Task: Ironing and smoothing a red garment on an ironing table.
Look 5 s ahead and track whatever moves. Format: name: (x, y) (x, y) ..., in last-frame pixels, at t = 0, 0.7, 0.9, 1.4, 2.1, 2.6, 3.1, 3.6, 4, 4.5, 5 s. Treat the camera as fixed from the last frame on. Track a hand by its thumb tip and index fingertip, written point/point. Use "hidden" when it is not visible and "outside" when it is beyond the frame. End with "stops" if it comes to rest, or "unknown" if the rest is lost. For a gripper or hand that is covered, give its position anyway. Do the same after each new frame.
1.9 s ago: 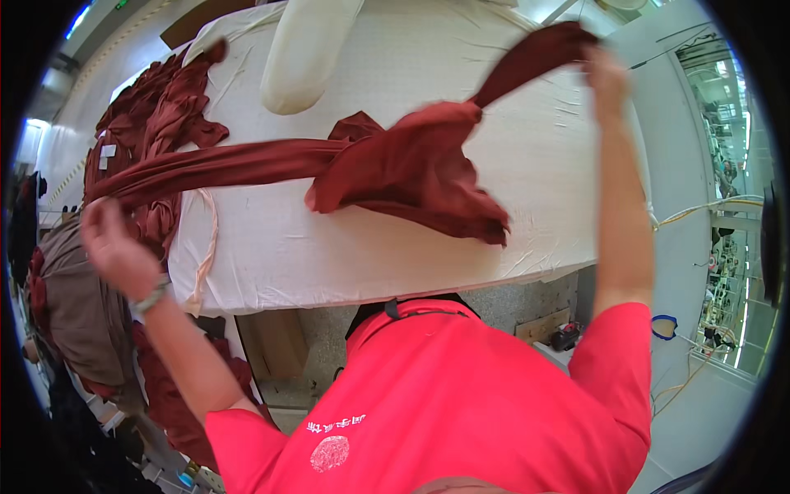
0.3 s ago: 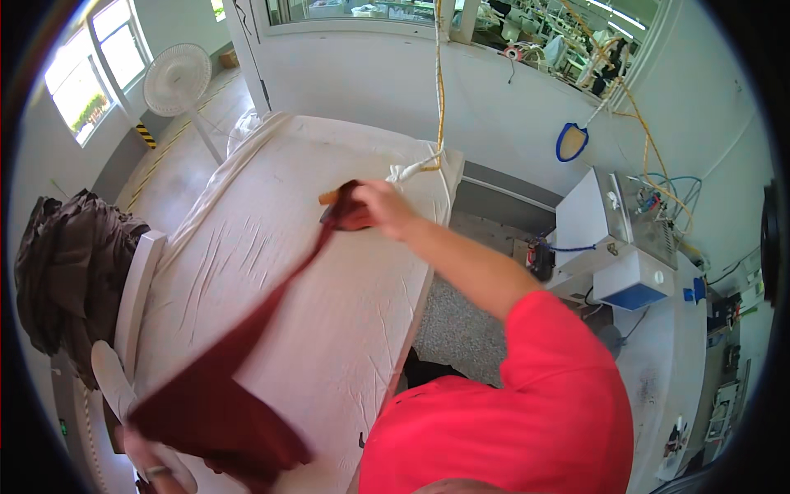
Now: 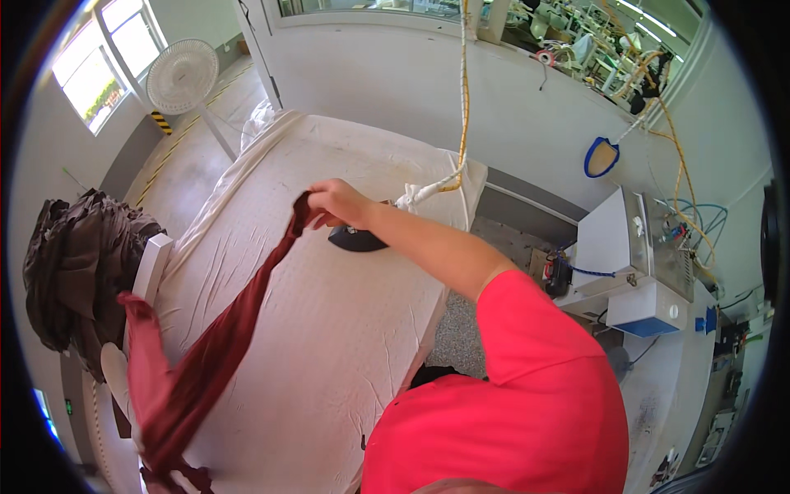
dark red long-sleeved top: (191, 383) (265, 409) (279, 422) (274, 422) (273, 427) (276, 433) (193, 429) (274, 444) (278, 444) stops
left hand: (165, 482)/(163, 475) (303, 459)/(310, 459) (299, 480)/(304, 476) (318, 482)/(322, 481) outside outside (154, 484)/(146, 471) (289, 482)/(297, 485) (300, 491)/(303, 491) outside outside
right hand: (309, 205)/(301, 208) (339, 247)/(325, 223) (364, 251)/(354, 240) (417, 269)/(413, 270) (412, 290)/(411, 289) (425, 263)/(424, 265) (271, 268)/(274, 265) (373, 294)/(374, 289) (389, 285)/(389, 285) (392, 292)/(387, 293) (395, 290)/(400, 292)

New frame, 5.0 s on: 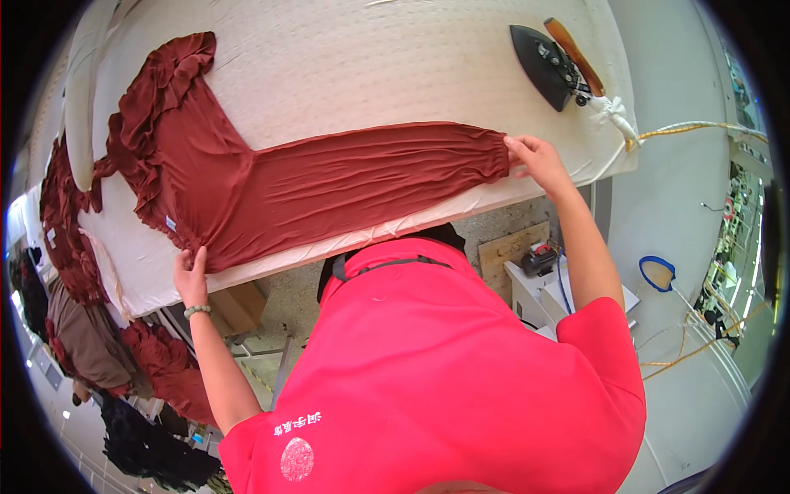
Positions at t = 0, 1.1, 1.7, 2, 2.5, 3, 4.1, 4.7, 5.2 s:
dark red long-sleeved top: (222, 179) (270, 186) (267, 186) (270, 178) (263, 176) (275, 169) (263, 182) (259, 188) (268, 185)
black steam iron with wooden handle: (552, 64) (552, 64) (552, 64) (552, 64) (552, 64) (552, 64) (547, 63) (443, 88) (436, 91)
left hand: (206, 250)/(202, 253) (259, 154)/(254, 148) (260, 154)/(253, 149) (258, 145)/(251, 143) (259, 139)/(252, 139) (259, 131)/(257, 129) (499, 136)/(501, 108) (508, 139)/(509, 116) (253, 140)/(247, 136)
right hand: (507, 143)/(504, 148) (492, 154)/(499, 148) (497, 153)/(499, 149) (505, 122)/(506, 119) (499, 113)/(501, 113) (498, 102)/(508, 106) (562, 47)/(567, 29) (462, 81)/(433, 59) (452, 86)/(432, 63)

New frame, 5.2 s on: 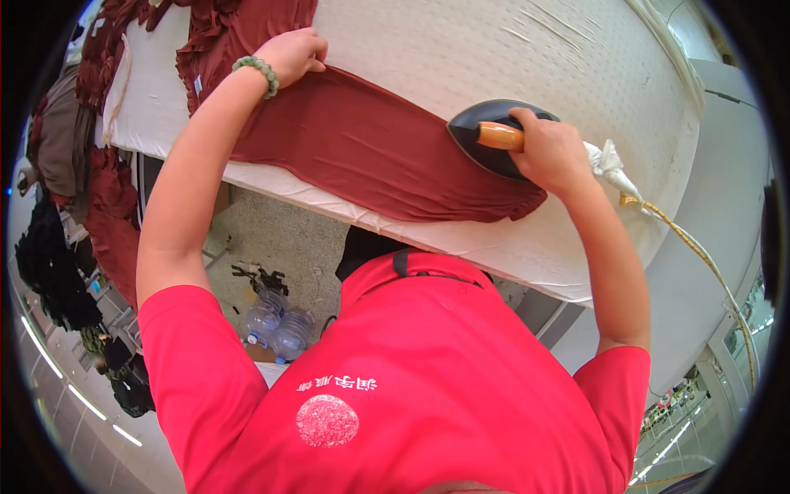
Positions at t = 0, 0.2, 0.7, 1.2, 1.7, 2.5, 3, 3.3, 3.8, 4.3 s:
dark red long-sleeved top: (302, 111) (304, 106) (279, 65) (285, 54) outside (363, 55) (367, 94) (356, 94) (343, 80) (313, 18)
black steam iron with wooden handle: (500, 138) (448, 121) (396, 53) (546, 87) (560, 120) (560, 120) (560, 120) (555, 116) (342, 153) (352, 153)
left hand: (319, 64)/(317, 57) (326, 59)/(322, 53) (269, 49)/(270, 37) (222, 135)/(214, 133) unknown
right hand: (516, 145)/(515, 114) (460, 125)/(466, 99) (410, 46)/(424, 38) (555, 108)/(581, 91) (700, 193)/(690, 162) (585, 226)/(584, 229) (582, 139)/(607, 126) (569, 118)/(589, 118) (352, 158)/(373, 143) (360, 160)/(378, 133)

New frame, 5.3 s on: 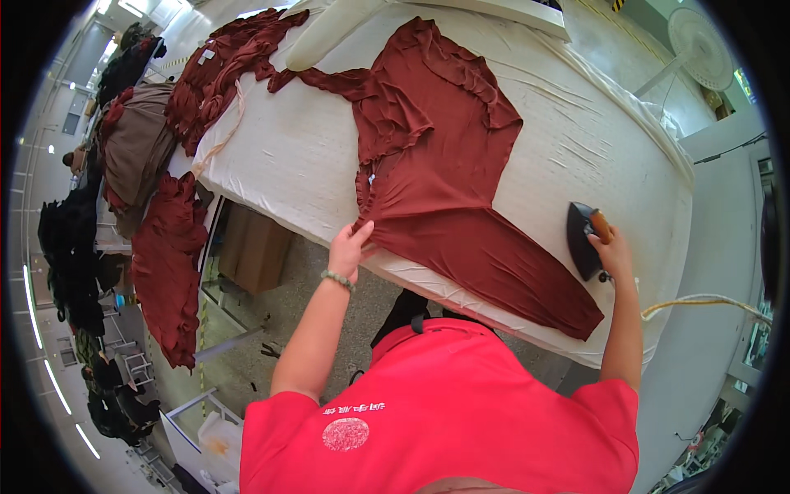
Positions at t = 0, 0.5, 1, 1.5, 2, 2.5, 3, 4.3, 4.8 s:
dark red long-sleeved top: (444, 173) (565, 263) (492, 246) (457, 57) (421, 132) (417, 154) (420, 146) (423, 171) (421, 173)
black steam iron with wooden handle: (586, 240) (630, 261) stops
left hand: (371, 220)/(372, 220) (534, 408)/(532, 396) (474, 220)/(477, 224) (286, 79)/(282, 69) (360, 157)/(361, 159) (329, 172)/(332, 171) (339, 179)/(343, 180) (318, 187)/(318, 186) (325, 188)/(325, 193)
right hand: (592, 232)/(602, 231) (625, 177)/(633, 160) (494, 166)/(488, 156) (717, 263)/(714, 254) (596, 295)/(598, 287) (565, 326)/(563, 323) (608, 307)/(603, 300) (575, 293)/(583, 287) (580, 313)/(576, 309)

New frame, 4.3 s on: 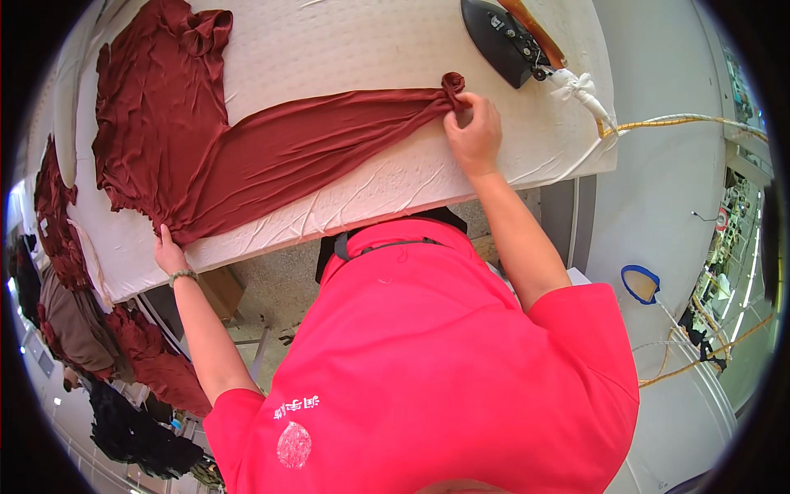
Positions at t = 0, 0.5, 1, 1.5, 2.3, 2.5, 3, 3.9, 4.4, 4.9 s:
dark red long-sleeved top: (191, 142) (191, 146) (191, 142) (187, 141) (200, 162) (199, 160) (202, 147) (234, 165) (238, 162) (216, 152)
left hand: (162, 225)/(164, 220) (165, 222)/(171, 222) (162, 223)/(167, 223) (130, 185)/(135, 183) (168, 230)/(172, 228) (164, 232)/(167, 229) (189, 179)/(186, 165) (240, 140)/(233, 136) (241, 135)/(234, 126) (405, 158)/(404, 136)
right hand: (459, 113)/(464, 100) (485, 131)/(476, 129) (460, 153)/(467, 143) (456, 174)/(460, 153) (479, 113)/(477, 100) (486, 121)/(482, 110) (485, 121)/(487, 114) (484, 116)/(489, 115) (484, 107)/(492, 106) (483, 108)/(488, 108)

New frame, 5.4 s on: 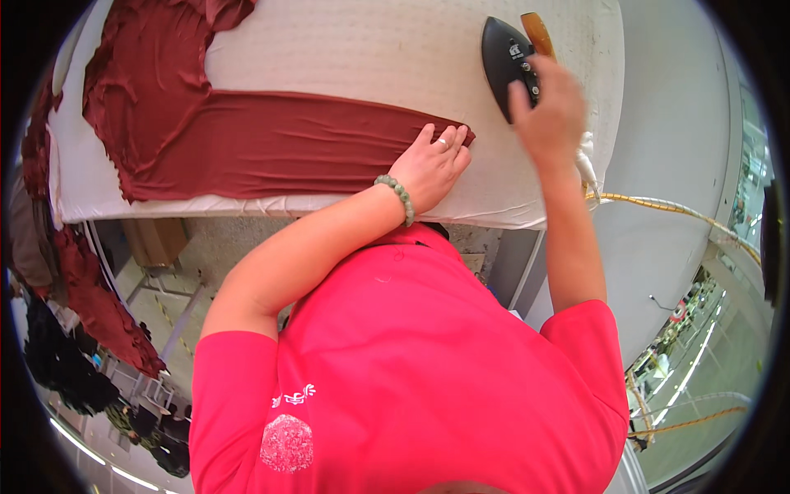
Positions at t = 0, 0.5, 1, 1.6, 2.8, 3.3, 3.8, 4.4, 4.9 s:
dark red long-sleeved top: (191, 117) (197, 126) (191, 123) (209, 118) (171, 101) hidden (193, 93) (204, 106) (188, 120)
black steam iron with wooden handle: (513, 64) (416, 89) (431, 99) (394, 84) outside outside outside outside (259, 52)
left hand: (452, 168)/(458, 148) (451, 170)/(458, 149) (317, 154)/(318, 147) (228, 76)/(222, 73) (118, 184)/(125, 181) unknown
right hand: (515, 84)/(531, 65) (441, 84)/(432, 50) (470, 102)/(450, 75) (424, 92)/(416, 65) (525, 123)/(558, 118) outside (530, 122)/(519, 120) (484, 56)/(514, 37) (365, 35)/(393, 29)

